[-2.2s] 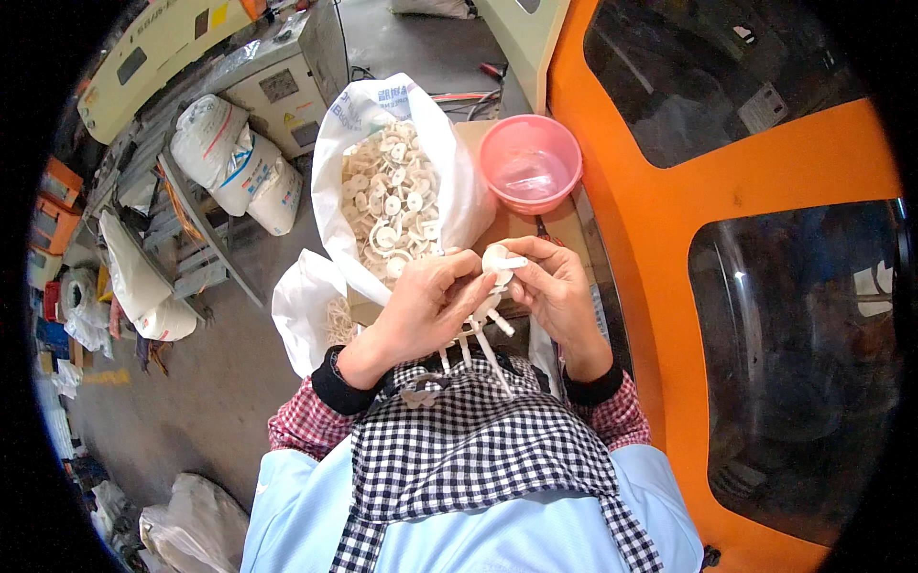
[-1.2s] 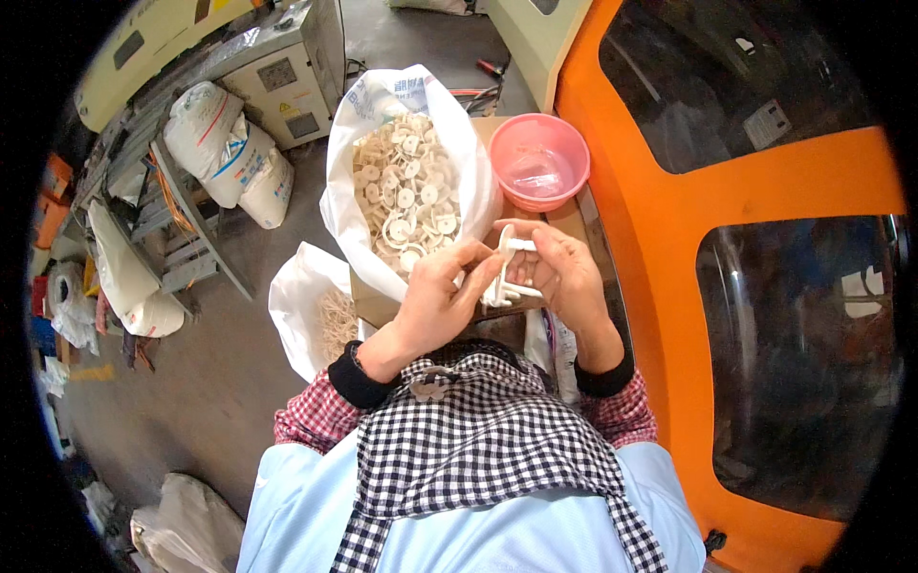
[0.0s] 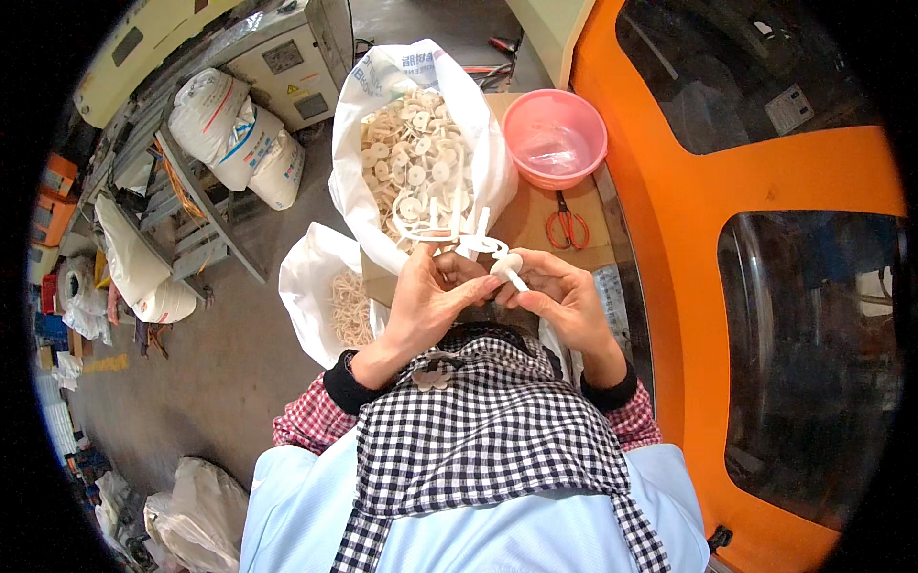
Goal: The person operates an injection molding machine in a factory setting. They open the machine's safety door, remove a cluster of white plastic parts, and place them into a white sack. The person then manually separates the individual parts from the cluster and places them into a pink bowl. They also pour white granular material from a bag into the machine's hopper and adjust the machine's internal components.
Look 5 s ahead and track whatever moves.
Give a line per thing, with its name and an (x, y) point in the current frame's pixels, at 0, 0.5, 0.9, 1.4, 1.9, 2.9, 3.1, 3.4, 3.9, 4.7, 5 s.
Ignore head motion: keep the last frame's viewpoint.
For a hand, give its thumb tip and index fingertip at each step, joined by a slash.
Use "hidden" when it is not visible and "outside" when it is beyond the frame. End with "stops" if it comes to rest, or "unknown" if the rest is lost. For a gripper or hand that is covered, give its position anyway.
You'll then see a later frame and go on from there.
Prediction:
orange sliding safety door: (782, 265) (782, 265) (782, 265) (782, 265) (782, 265) (782, 265) (782, 265) (782, 265) (782, 265) (821, 240) (799, 204)
white plastic part cluster: (462, 244) (454, 229) (458, 226) (515, 240) (408, 161) hidden hidden hidden hidden hidden hidden
left hand: (491, 280)/(474, 241) (493, 279)/(477, 253) (489, 269)/(479, 239) (499, 285)/(501, 255) (401, 192)/(394, 174) (436, 181)/(435, 179) (440, 180)/(436, 181) (400, 149)/(408, 154) (549, 238)/(552, 241) (713, 388)/(745, 377) (729, 401)/(763, 368)
right hand: (519, 297)/(506, 257) (515, 294)/(506, 249) (516, 274)/(505, 252) (518, 283)/(510, 267) (467, 222)/(462, 211) (480, 214)/(483, 200) (460, 192)/(463, 175) (454, 184)/(455, 173) (749, 545)/outside (733, 483)/(751, 489) (693, 446)/(701, 441)

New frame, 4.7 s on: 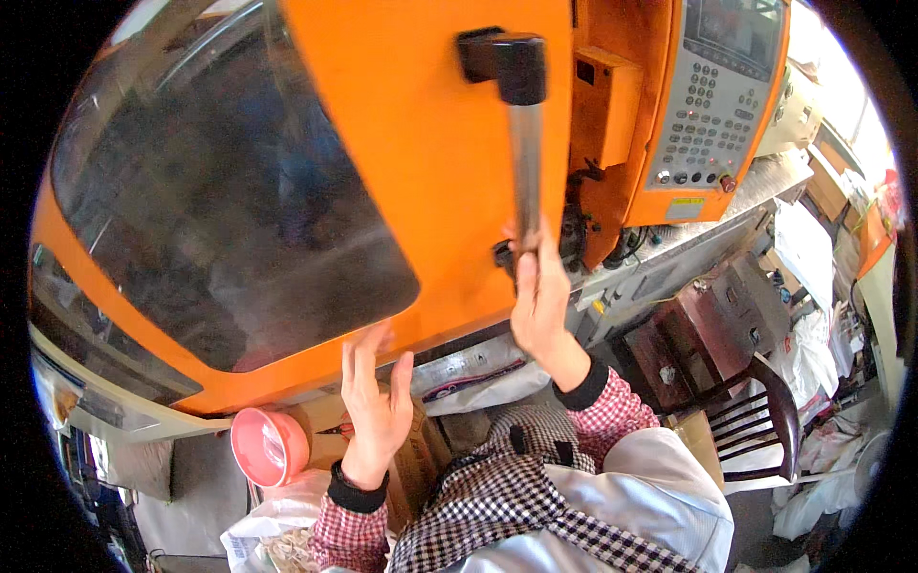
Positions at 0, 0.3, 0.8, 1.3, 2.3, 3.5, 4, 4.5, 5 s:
orange sliding safety door: (280, 201) (253, 243) (262, 291) (243, 301) (169, 253) stops
left hand: (407, 356)/(386, 325) (419, 327)/(379, 295) (351, 338)/(335, 341) (339, 354)/(314, 349) (448, 257)/(472, 254) (431, 269)/(435, 269) (429, 287)/(434, 286) (424, 288)/(429, 287) (412, 284)/(418, 283)
right hand: (528, 257)/(534, 221) (525, 274)/(518, 265) (497, 260)/(482, 257) (507, 253)/(504, 254) (481, 258)/(470, 256) (414, 186)/(410, 189) (348, 132)/(354, 132) (341, 131)/(342, 133) (355, 137)/(351, 132)

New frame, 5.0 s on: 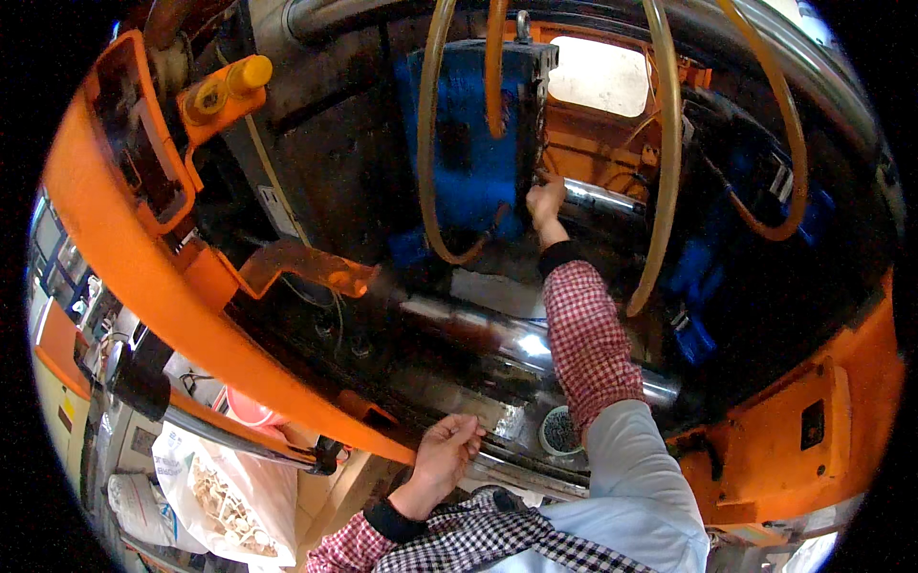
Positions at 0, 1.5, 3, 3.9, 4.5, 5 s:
left hand: (471, 421)/(478, 422) (471, 416)/(486, 411) (460, 397)/(485, 406) (453, 415)/(477, 422) (458, 425)/(478, 428) (458, 406)/(466, 416)
right hand: (540, 188)/(540, 177) (533, 159)/(545, 150) (512, 328)/(511, 327) (531, 131)/(543, 122) (536, 125)/(548, 113) (492, 237)/(502, 200)

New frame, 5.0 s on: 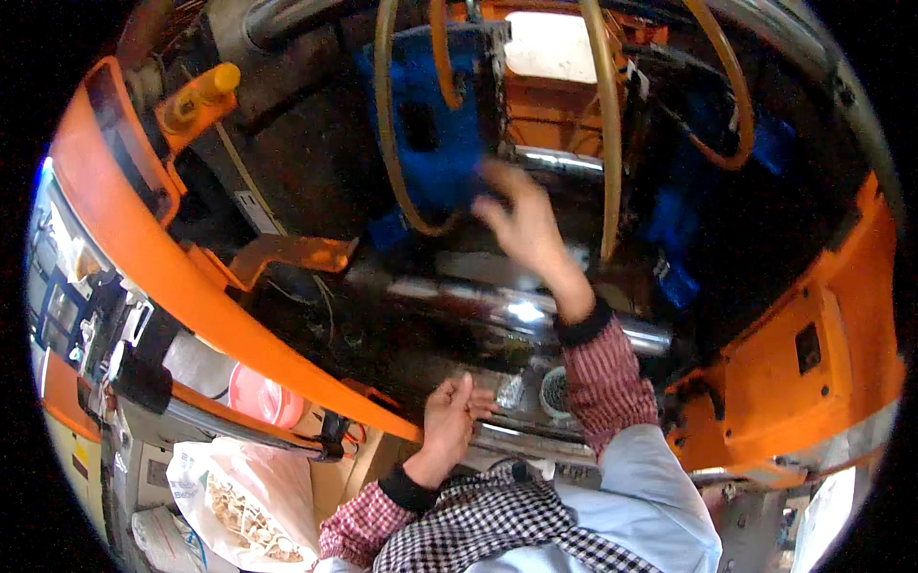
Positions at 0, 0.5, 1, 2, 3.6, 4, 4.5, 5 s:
orange sliding safety door: (172, 315) (172, 315) (172, 315) (172, 315) (429, 328) (345, 328) stops
white plastic part cluster: hidden hidden hidden hidden hidden hidden (271, 510) (226, 498)
left hand: (466, 375)/(476, 384) (484, 365)/(503, 378) (483, 422)/(498, 434) (361, 498)/(315, 483) (737, 534)/(764, 502) (433, 505)/(434, 481) (289, 534)/(288, 531) (228, 517)/(220, 515)
right hand: (485, 202)/(491, 165) (509, 392)/(508, 380) (526, 89)/(533, 77) (520, 89)/(539, 60) (493, 467)/(498, 467) (415, 488)/(424, 489) (292, 520)/(294, 515) (251, 503)/(233, 492)

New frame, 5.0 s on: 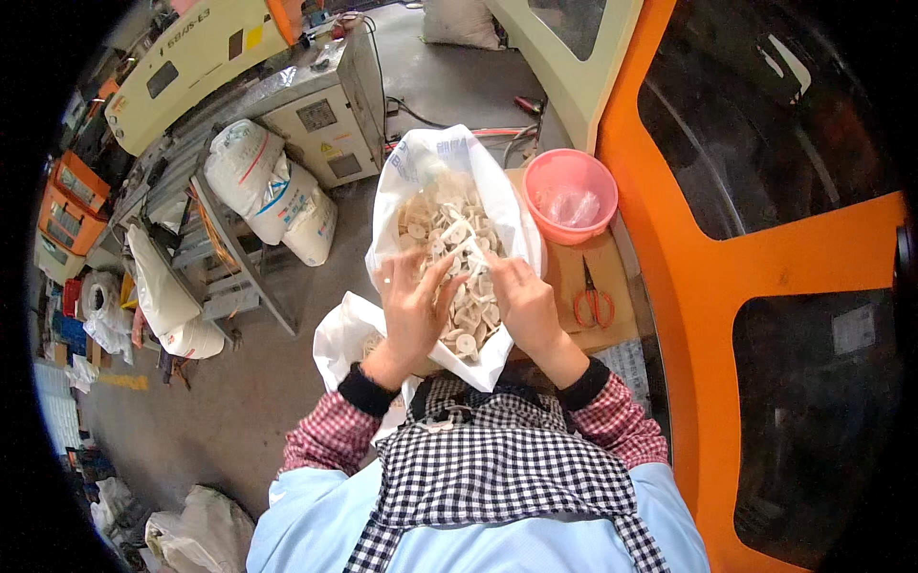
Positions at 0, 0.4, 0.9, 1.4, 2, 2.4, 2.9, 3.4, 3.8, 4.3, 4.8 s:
white plastic part cluster: (468, 246) (450, 264) (441, 250) (435, 240) (446, 266) (454, 295) (361, 367) hidden hidden hidden hidden
white plastic part cluster: hidden hidden hidden hidden hidden hidden (437, 259) (436, 248) (416, 255) (405, 244) (429, 236)
left hand: (453, 269)/(447, 257) (446, 274)/(456, 282) (435, 263)/(444, 280) (425, 266)/(425, 269) (431, 268)/(453, 285) (421, 297)/(421, 291) (368, 380)/(364, 387) (424, 250)/(444, 255) (429, 263)/(439, 269) (419, 260)/(418, 258) (423, 270)/(425, 264)
right hand: (495, 281)/(491, 252) (485, 282)/(485, 273) (472, 274)/(450, 259) (480, 260)/(485, 239) (462, 283)/(454, 273) (456, 269)/(455, 274) (440, 257)/(438, 251) (470, 239)/(462, 231) (479, 291)/(459, 271) (463, 238)/(463, 224) (450, 276)/(445, 280)

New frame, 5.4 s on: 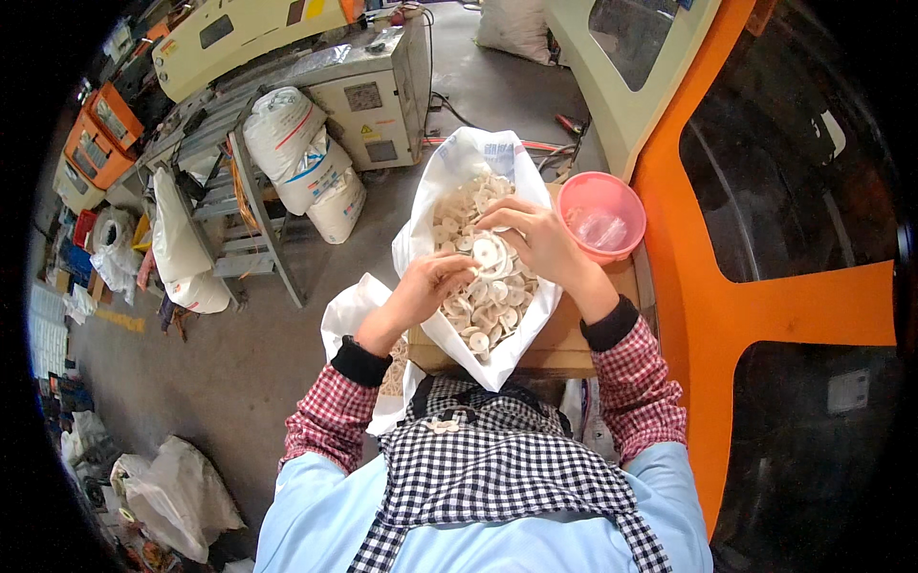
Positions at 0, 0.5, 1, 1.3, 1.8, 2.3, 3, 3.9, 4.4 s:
large white sack of plastic parts: (478, 254) (478, 254) (478, 254) (478, 254) (478, 254) (478, 254) (476, 245) (484, 247) (447, 269)
white plastic part cluster: (485, 255) (440, 246) (460, 257) (467, 288) (352, 349) hidden hidden hidden hidden
left hand: (471, 279)/(476, 266) (448, 256)/(456, 260) (462, 263)/(467, 276) (431, 289)/(439, 275) (351, 355)/(346, 355) (405, 187)/(424, 200) (410, 165)/(412, 149) (460, 290)/(440, 259) (426, 300)/(388, 284)
right hand: (502, 235)/(483, 222) (501, 273)/(492, 259) (492, 269)/(476, 259) (477, 272)/(468, 283) (551, 196)/(555, 191) (558, 156)/(547, 173) (592, 142)/(601, 139) (576, 294)/(569, 283) (628, 293)/(644, 284)

